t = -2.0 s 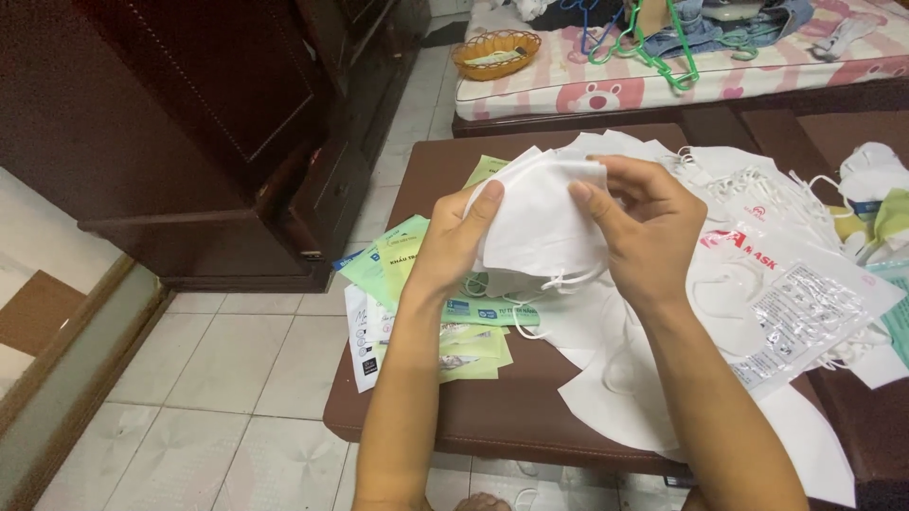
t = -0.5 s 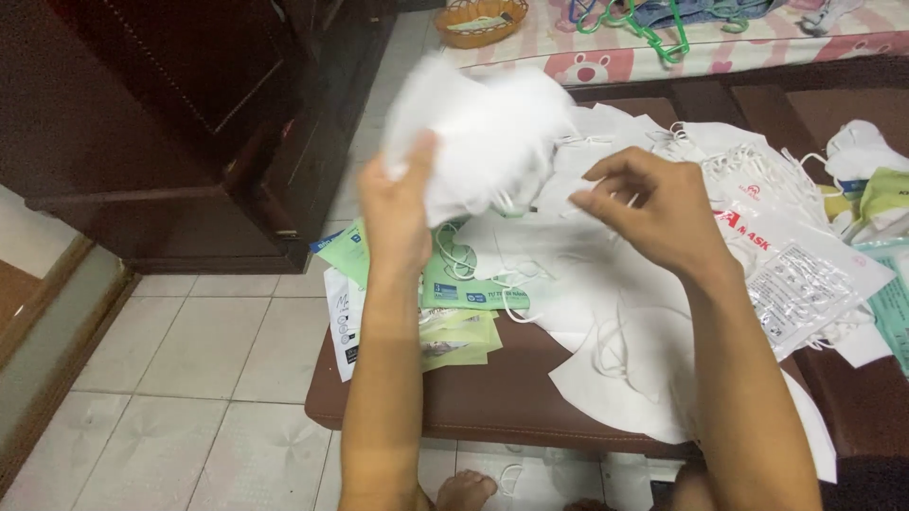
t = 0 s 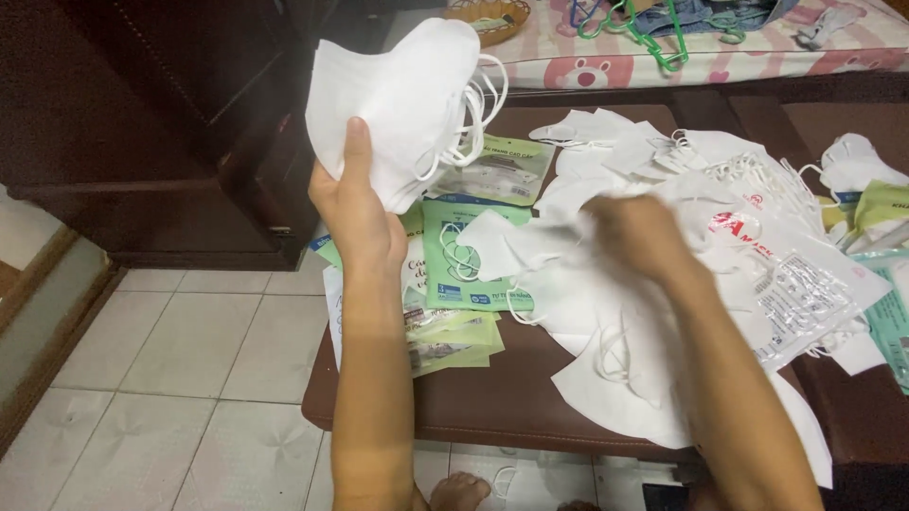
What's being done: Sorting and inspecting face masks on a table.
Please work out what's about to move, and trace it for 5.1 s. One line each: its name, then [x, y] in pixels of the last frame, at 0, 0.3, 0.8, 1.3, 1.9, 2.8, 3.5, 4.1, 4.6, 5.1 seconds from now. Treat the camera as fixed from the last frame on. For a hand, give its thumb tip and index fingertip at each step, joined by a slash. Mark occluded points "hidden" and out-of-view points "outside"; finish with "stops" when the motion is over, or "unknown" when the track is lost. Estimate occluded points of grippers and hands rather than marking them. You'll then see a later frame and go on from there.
stack of white face masks: [395, 114] [383, 111] [362, 107] [463, 141] [506, 206] [511, 287] [476, 266] [488, 275] [496, 312] [512, 310]
white folded face mask: [611, 234] [711, 112] [674, 282] [713, 292] [669, 246] [521, 286] hidden hidden hidden hidden
white folded face mask: hidden hidden hidden hidden hidden [695, 318] [727, 325] [689, 246] [514, 321] [516, 304]
left hand: [353, 108]/[355, 110] [347, 119]/[339, 103] [333, 121]/[319, 109] [429, 139]/[426, 126] [478, 198]/[470, 185] [525, 310]/[514, 279] [450, 275]/[448, 278] [465, 277]/[463, 267] [497, 300]/[505, 304] [473, 293]/[491, 277]
right hand: [604, 229]/[587, 210] [733, 140]/[732, 112] [693, 336]/[697, 280] [778, 306]/[780, 301] [731, 273]/[755, 250] [543, 282]/[558, 273] [706, 329]/[752, 301] [701, 223]/[742, 202] [507, 296]/[530, 248] [536, 315]/[552, 301]

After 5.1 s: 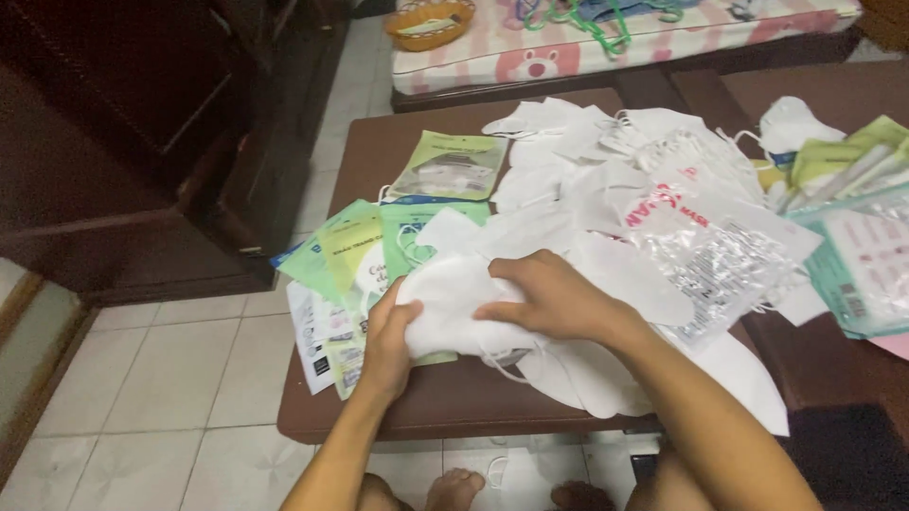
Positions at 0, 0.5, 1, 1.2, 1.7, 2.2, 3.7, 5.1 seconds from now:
stack of white face masks: [457, 308] [473, 333] [423, 295] [418, 294] [418, 294] [423, 301] [469, 333] [391, 278]
white folded face mask: [632, 281] [632, 281] [632, 281] [632, 281] [638, 286] [540, 240] [474, 327] hidden
white folded face mask: hidden hidden [584, 343] [584, 343] [584, 343] [584, 343] [584, 343] [577, 317]
left hand: [418, 297]/[436, 279] [465, 341]/[467, 335] [399, 299]/[401, 292] [394, 301]/[397, 293] [394, 300]/[398, 295] [410, 301]/[408, 280] [473, 344]/[482, 322] [381, 288]/[379, 292]
right hand: [478, 311]/[494, 295] [498, 349]/[492, 326] [647, 237]/[655, 227] [645, 342]/[645, 275] [674, 276]/[660, 255] [602, 244]/[601, 252] [477, 355]/[463, 280] [578, 309]/[583, 278]

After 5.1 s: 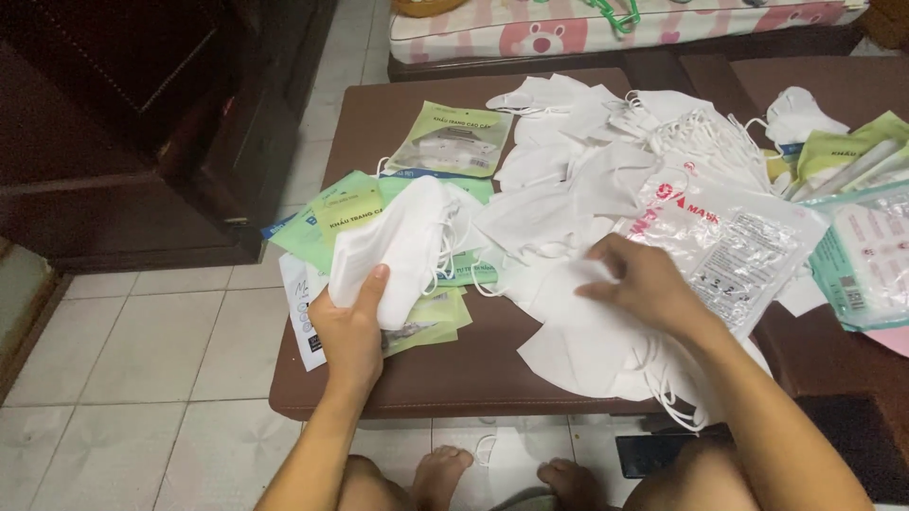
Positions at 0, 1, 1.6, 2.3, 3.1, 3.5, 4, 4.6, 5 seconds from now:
stack of white face masks: [398, 253] [466, 283] [474, 311] [480, 338] [414, 277] [426, 276] [430, 275] [458, 291] [460, 316]
white folded face mask: [585, 301] [478, 267] [474, 305] hidden hidden hidden hidden hidden hidden
white folded face mask: [575, 361] [575, 361] [575, 361] [575, 361] [579, 348] [642, 260] [605, 240] [503, 366] [464, 328]
left hand: [387, 262]/[384, 267] [437, 293]/[437, 309] [478, 315]/[476, 302] [475, 339]/[487, 318] [392, 289]/[385, 311] [406, 288]/[398, 311] [410, 287]/[405, 312] [438, 295]/[427, 270] [429, 298]/[461, 292]
right hand: [586, 293]/[591, 262] [488, 298]/[513, 201] [481, 329]/[487, 277] [503, 350]/[497, 320] [612, 410]/[594, 358] [704, 244]/[692, 244] [606, 220]/[677, 173] [526, 315]/[516, 307] [475, 303]/[482, 290]

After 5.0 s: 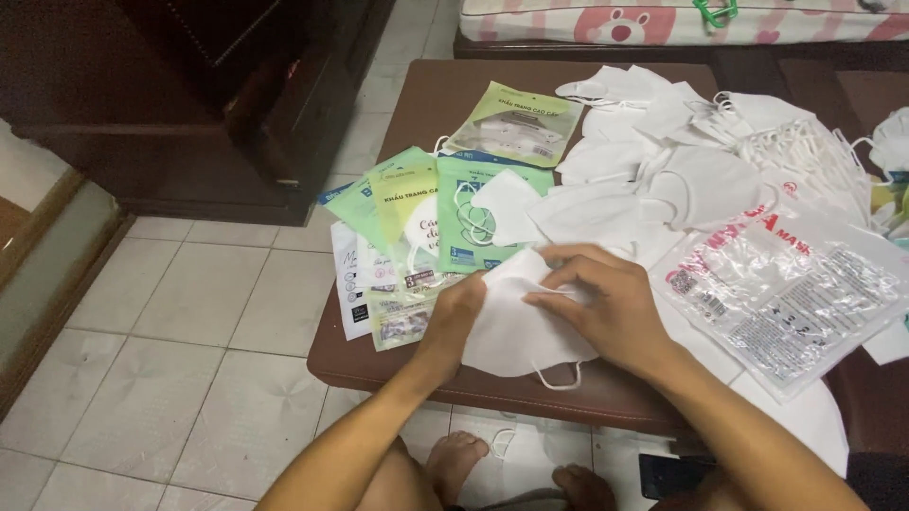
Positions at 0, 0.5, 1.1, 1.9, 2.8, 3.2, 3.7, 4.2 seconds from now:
stack of white face masks: [511, 309] [535, 313] [538, 330] [537, 310] [522, 273] [525, 278] [534, 282] [540, 294]
white folded face mask: [523, 324] [539, 316] [541, 336] hidden hidden hidden hidden hidden
left hand: [482, 287]/[513, 284] [512, 320]/[539, 293] [526, 324]/[532, 299] [516, 305]/[512, 271] [521, 298]/[531, 320] [548, 317]/[527, 302] [540, 313]/[536, 309] [530, 329]/[546, 328]
right hand: [530, 298]/[540, 286] [567, 334]/[571, 305] [557, 359]/[579, 323] [574, 323]/[560, 294] [530, 350]/[523, 305] [540, 350]/[538, 331] [545, 344]/[545, 340] [548, 352]/[556, 348]

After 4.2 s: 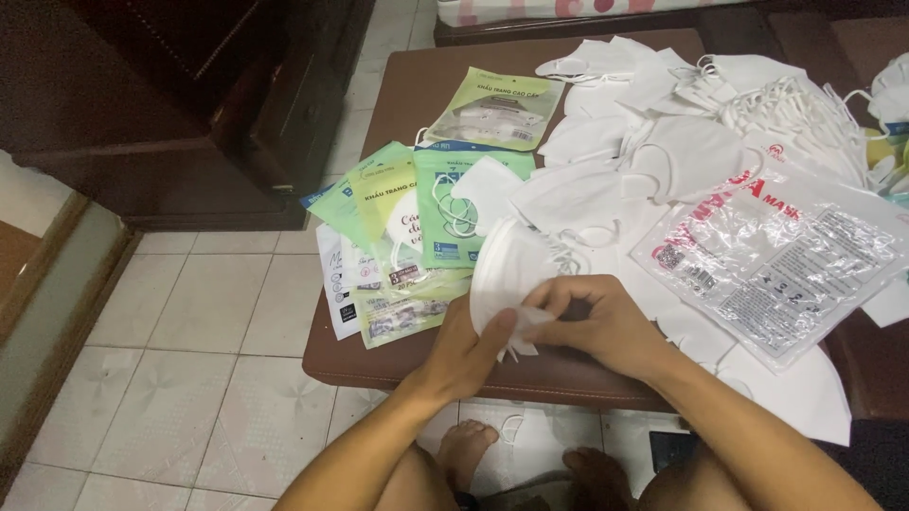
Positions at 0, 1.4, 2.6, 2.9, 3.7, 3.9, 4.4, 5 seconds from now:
left hand: [505, 313]/[525, 310] [501, 296]/[520, 318] [483, 301]/[506, 339] [472, 293]/[506, 332] [479, 304]/[523, 338] [482, 299]/[523, 344] [495, 287]/[535, 322] [484, 292]/[517, 323]
right hand: [525, 334]/[532, 329] [526, 338]/[520, 315] [509, 349]/[515, 315] [514, 351]/[520, 323] [516, 332]/[549, 322] [520, 338]/[557, 311] [503, 371]/[534, 282] [522, 339]/[516, 296]

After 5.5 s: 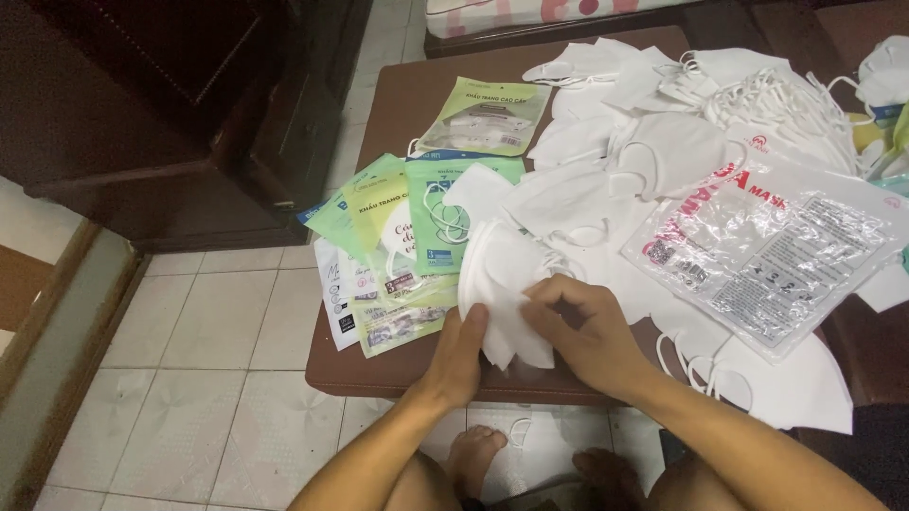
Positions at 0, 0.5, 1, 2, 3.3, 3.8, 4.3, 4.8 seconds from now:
left hand: [480, 306]/[518, 339] [496, 294]/[521, 329] [494, 301]/[516, 333] [474, 302]/[520, 345] [496, 295]/[520, 305] [471, 303]/[516, 348] [493, 296]/[511, 333] [468, 304]/[515, 339]
right hand: [525, 309]/[532, 321] [500, 349]/[501, 310] [517, 335]/[506, 326] [542, 313]/[532, 316] [499, 364]/[517, 327] [523, 328]/[530, 322] [504, 349]/[513, 318] [540, 322]/[503, 316]

